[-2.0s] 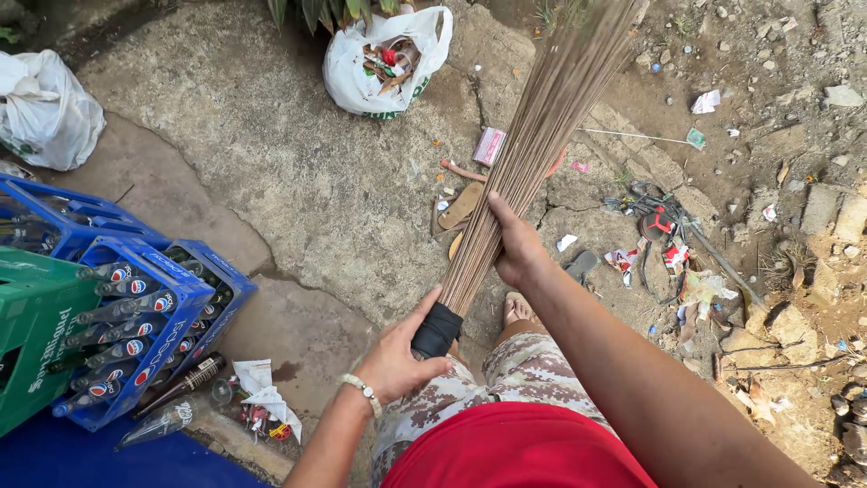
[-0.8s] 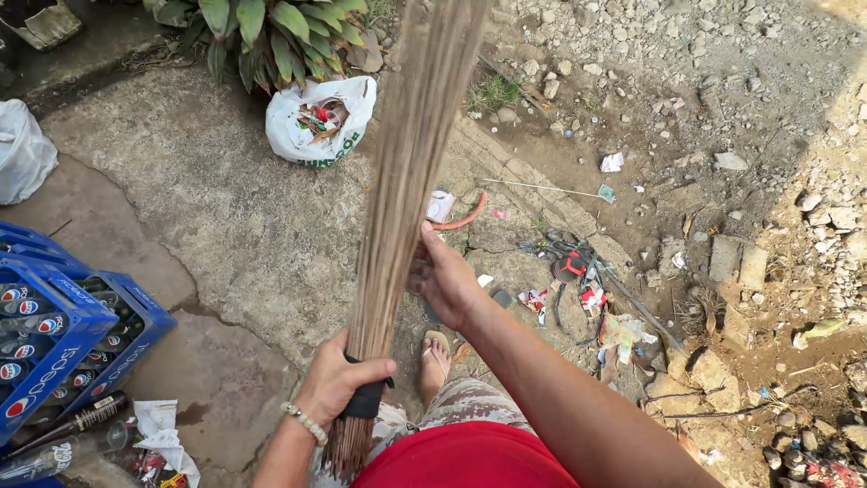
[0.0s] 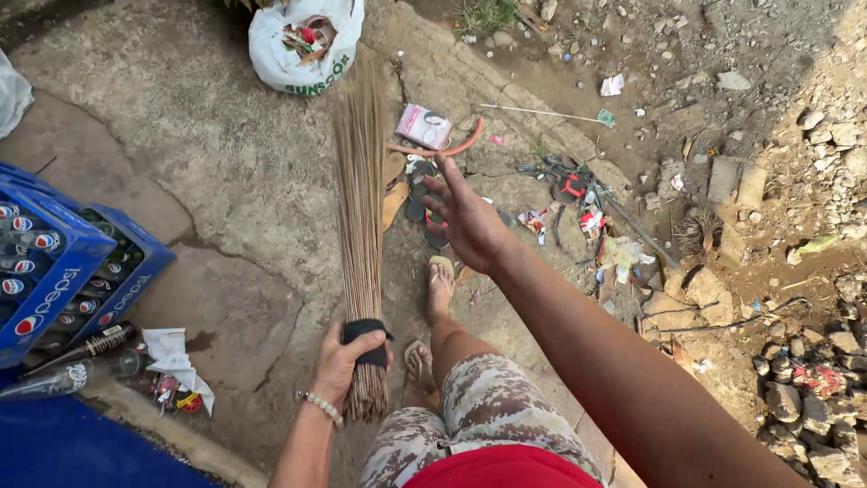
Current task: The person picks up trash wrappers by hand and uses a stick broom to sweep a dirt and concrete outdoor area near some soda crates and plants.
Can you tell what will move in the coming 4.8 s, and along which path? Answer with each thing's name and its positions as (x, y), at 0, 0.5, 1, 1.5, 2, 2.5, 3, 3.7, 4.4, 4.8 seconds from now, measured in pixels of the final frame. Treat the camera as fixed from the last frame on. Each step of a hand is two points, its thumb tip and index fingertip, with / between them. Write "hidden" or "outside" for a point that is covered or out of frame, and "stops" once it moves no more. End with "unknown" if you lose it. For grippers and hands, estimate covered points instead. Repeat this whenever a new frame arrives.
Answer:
stick broom: (362, 244) (313, 405) (436, 391) (533, 365) (536, 348) (398, 414) (425, 366) (421, 383) (362, 297) (280, 316)
left hand: (376, 334)/(369, 326) (338, 399)/(349, 411) (447, 468)/(432, 457) (554, 438)/(537, 420) (578, 372)/(574, 376) (441, 402)/(433, 406) (446, 420)/(424, 396) (427, 421)/(417, 395) (378, 323)/(377, 323) (314, 330)/(310, 338)
right hand: (453, 165)/(440, 159) (538, 264)/(523, 258) (553, 267)/(532, 268) (569, 267)/(550, 273) (552, 271)/(536, 275) (546, 269)/(530, 274) (515, 271)/(501, 274) (408, 315)/(405, 312) (367, 268)/(369, 268) (362, 210)/(362, 217)

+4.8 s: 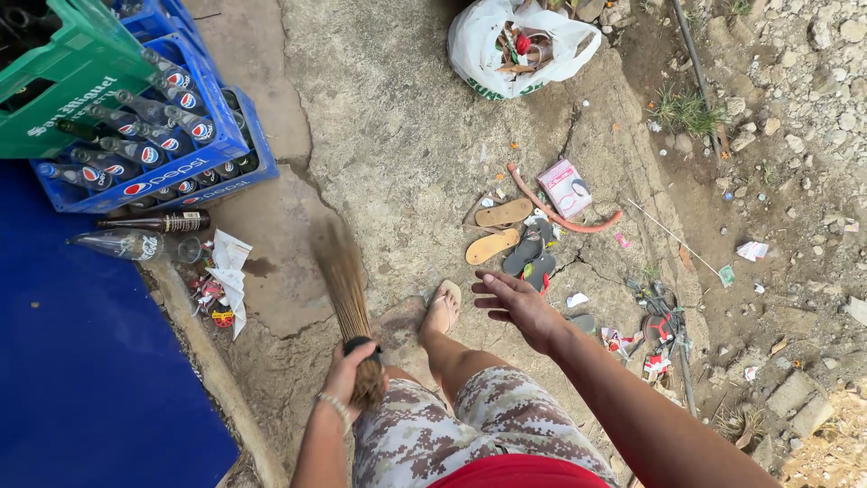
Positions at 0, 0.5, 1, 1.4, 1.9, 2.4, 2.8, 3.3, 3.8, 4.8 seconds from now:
stick broom: (348, 309) (408, 231) (388, 190) (327, 151) (415, 169) (451, 216) (460, 249) (491, 256) (480, 262) (484, 262)
left hand: (373, 346)/(359, 342) (382, 282)/(381, 265) (360, 225)/(356, 204) (323, 178)/(316, 182) (389, 201)/(392, 196) (420, 254)/(413, 230) (441, 301)/(432, 283) (472, 303)/(457, 277) (468, 302)/(450, 275) (472, 309)/(448, 266)
right hand: (490, 278)/(478, 273) (490, 254)/(480, 253) (487, 211)/(488, 213) (483, 207)/(484, 212) (477, 218)/(484, 220) (580, 235)/(581, 224) (627, 282)/(617, 264) (635, 297)/(619, 276) (630, 307)/(614, 288) (615, 292)/(602, 271)

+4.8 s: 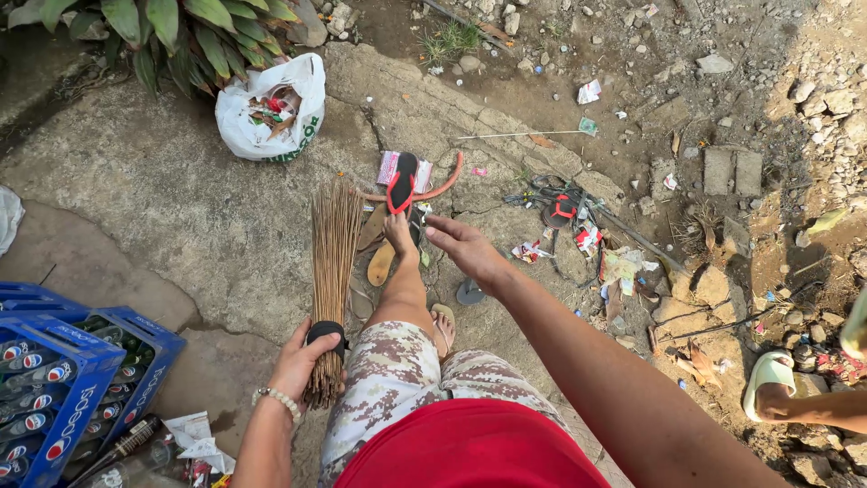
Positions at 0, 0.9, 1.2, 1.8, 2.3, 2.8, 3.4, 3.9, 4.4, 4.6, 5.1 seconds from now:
stick broom: (331, 287) (353, 260) (358, 266) (353, 268) (360, 271) (356, 260) (367, 259) (375, 259) (353, 266) (358, 278) (357, 275)
left hand: (337, 333)/(314, 310) (359, 305)/(343, 288) (365, 314)/(344, 294) (361, 311)/(331, 294) (368, 314)/(337, 295) (368, 302)/(341, 285) (374, 300)/(356, 282) (379, 292)/(365, 276) (358, 299)/(344, 290) (361, 310)/(344, 299) (358, 309)/(339, 297)
right hand: (428, 233)/(425, 219) (443, 218)/(441, 203) (424, 220)/(422, 203) (443, 217)/(437, 203) (458, 217)/(452, 205) (460, 222)/(455, 209) (469, 219)/(463, 208) (457, 218)/(457, 201) (464, 216)/(461, 205) (467, 215)/(461, 204) (477, 220)/(471, 210)

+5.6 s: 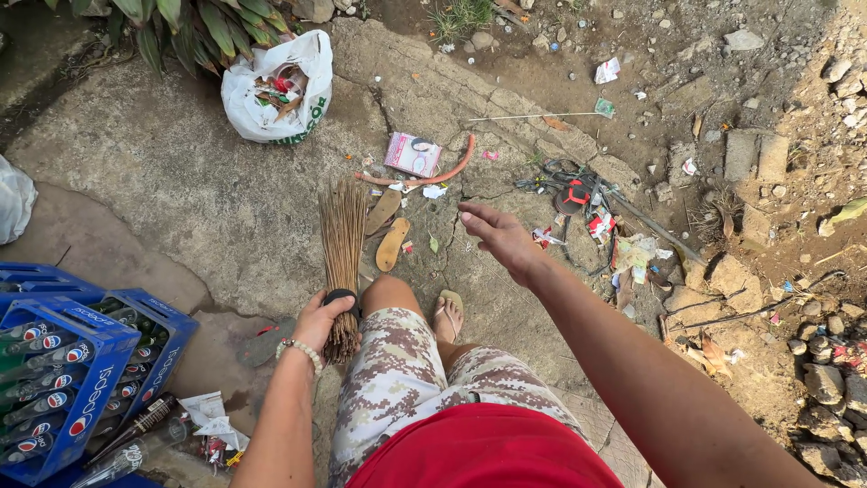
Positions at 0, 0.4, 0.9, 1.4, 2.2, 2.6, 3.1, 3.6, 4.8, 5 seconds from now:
stick broom: (343, 264) (349, 269) (342, 279) (347, 277) (357, 267) (355, 272) (336, 274) (340, 287) (280, 253) (272, 247)
left hand: (350, 299)/(339, 289) (355, 305)/(343, 295) (351, 308)/(332, 298) (352, 311)/(333, 299) (363, 298)/(351, 288) (358, 305)/(349, 295) (345, 301)/(339, 298) (344, 319)/(336, 312) (282, 279)/(282, 273) (272, 276)/(261, 269)
right hand: (466, 217)/(460, 205) (458, 215)/(454, 204) (454, 214)/(449, 204) (458, 221)/(455, 214) (467, 225)/(465, 219) (467, 225)/(462, 222) (469, 241)/(466, 235) (434, 237)/(438, 220) (363, 182)/(371, 185) (342, 174)/(352, 177)

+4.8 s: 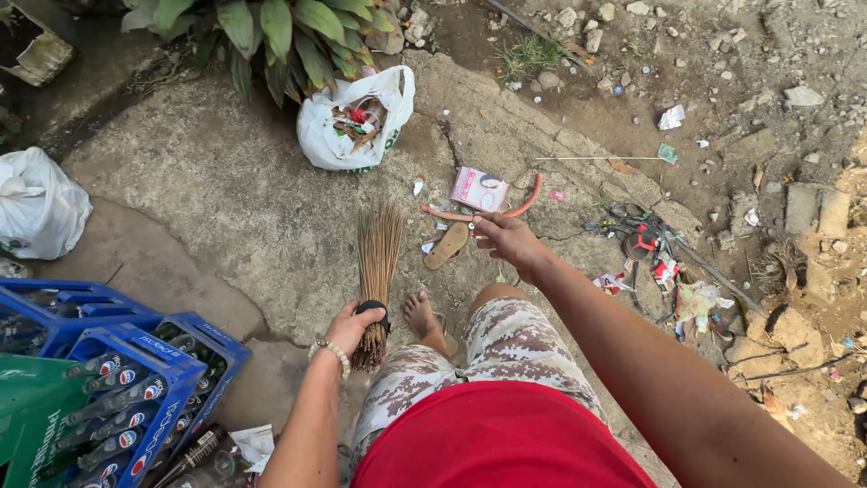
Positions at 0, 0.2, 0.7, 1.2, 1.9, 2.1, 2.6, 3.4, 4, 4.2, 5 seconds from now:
stick broom: (375, 281) (362, 272) (348, 256) (315, 207) (312, 199) (308, 199) (277, 227) (329, 257) (358, 263) (353, 277) (478, 275)
pink box: (480, 190) (480, 190) (480, 190) (480, 190) (480, 190) (480, 190) (480, 190) (480, 190) (554, 115) stops
curved orange hose: (492, 217) (492, 217) (492, 217) (492, 217) (492, 217) (492, 217) (492, 217) (492, 217) (565, 167) (552, 165) (552, 165)
left hand: (381, 309)/(372, 300) (367, 304)/(345, 293) (347, 289)/(342, 285) (321, 229)/(315, 235) (315, 220)/(313, 229) (310, 218)/(304, 228) (293, 229)/(298, 246) (357, 266)/(354, 278) (353, 311)/(342, 293) (378, 300)/(373, 302) (486, 306)/(479, 305)
right hand: (478, 219)/(475, 219) (458, 210)/(457, 210) (447, 195)/(448, 197) (430, 146)/(432, 151) (427, 128)/(425, 136) (425, 132)/(426, 140) (433, 131)/(431, 137) (463, 126)/(461, 134) (442, 186)/(440, 187) (441, 212)/(442, 212) (542, 232)/(533, 233)

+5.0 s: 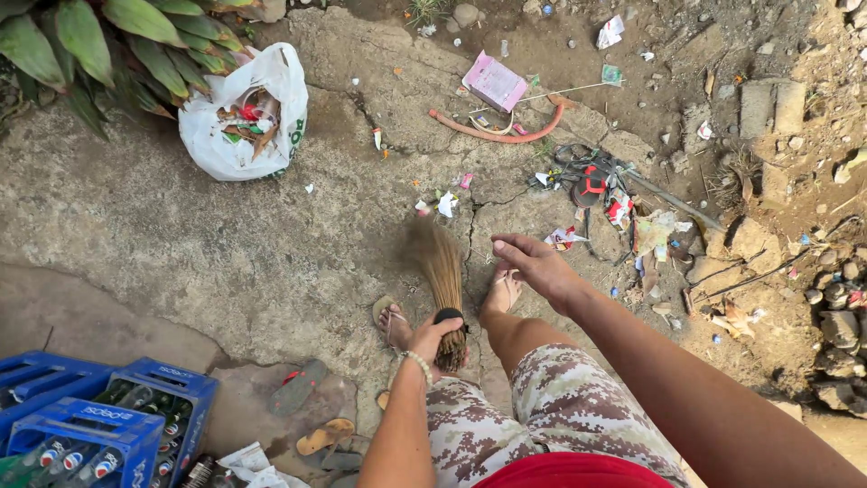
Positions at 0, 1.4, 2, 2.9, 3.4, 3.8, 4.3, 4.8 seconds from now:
stick broom: (444, 290) (500, 295) (474, 259) (467, 180) (275, 257) (430, 133) (423, 104) (442, 143)
left hand: (457, 325)/(452, 319) (523, 336)/(519, 331) (517, 271)/(507, 273) (479, 214)/(474, 213) (311, 257)/(316, 272) (415, 174)/(413, 172) (409, 136)/(408, 138) (447, 173)/(440, 176)
right hand: (499, 246)/(492, 241) (509, 261)/(498, 258) (517, 231)/(506, 227) (498, 157)/(491, 160) (466, 147)/(460, 151) (462, 136)/(459, 141) (468, 136)/(465, 141) (495, 154)/(488, 159)

